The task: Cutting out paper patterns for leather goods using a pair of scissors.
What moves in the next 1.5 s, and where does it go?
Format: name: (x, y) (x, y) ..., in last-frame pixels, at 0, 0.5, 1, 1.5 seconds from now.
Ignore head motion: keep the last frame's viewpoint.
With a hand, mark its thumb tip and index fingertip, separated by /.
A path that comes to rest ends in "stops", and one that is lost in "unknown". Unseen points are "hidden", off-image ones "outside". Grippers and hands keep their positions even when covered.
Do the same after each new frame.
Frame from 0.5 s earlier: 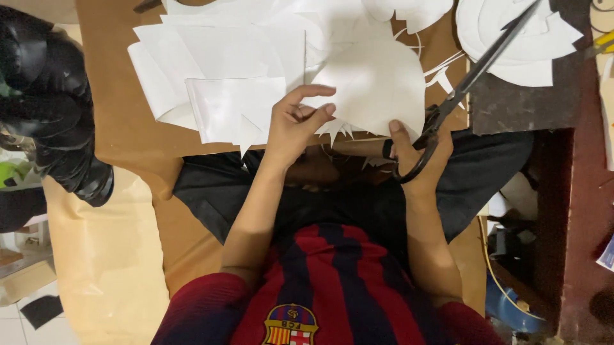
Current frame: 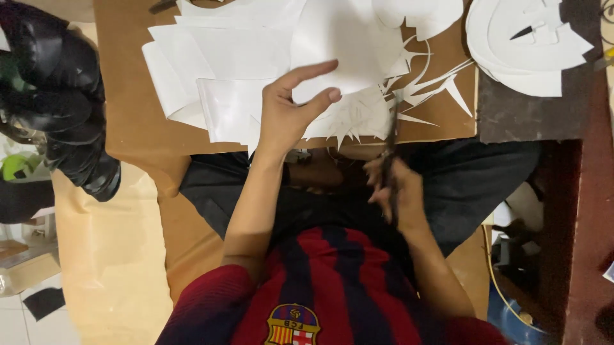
large black scissors: (390, 153) (368, 158) (371, 160) (375, 163)
rounded white paper pattern piece: (338, 46) (360, 50) (367, 54) (370, 54)
left hand: (340, 96)/(333, 68) (351, 104)/(346, 70) (361, 106)/(351, 74) (366, 110)/(357, 75)
right hand: (369, 188)/(367, 166) (360, 199)/(357, 184) (365, 203)/(362, 190) (377, 202)/(376, 208)

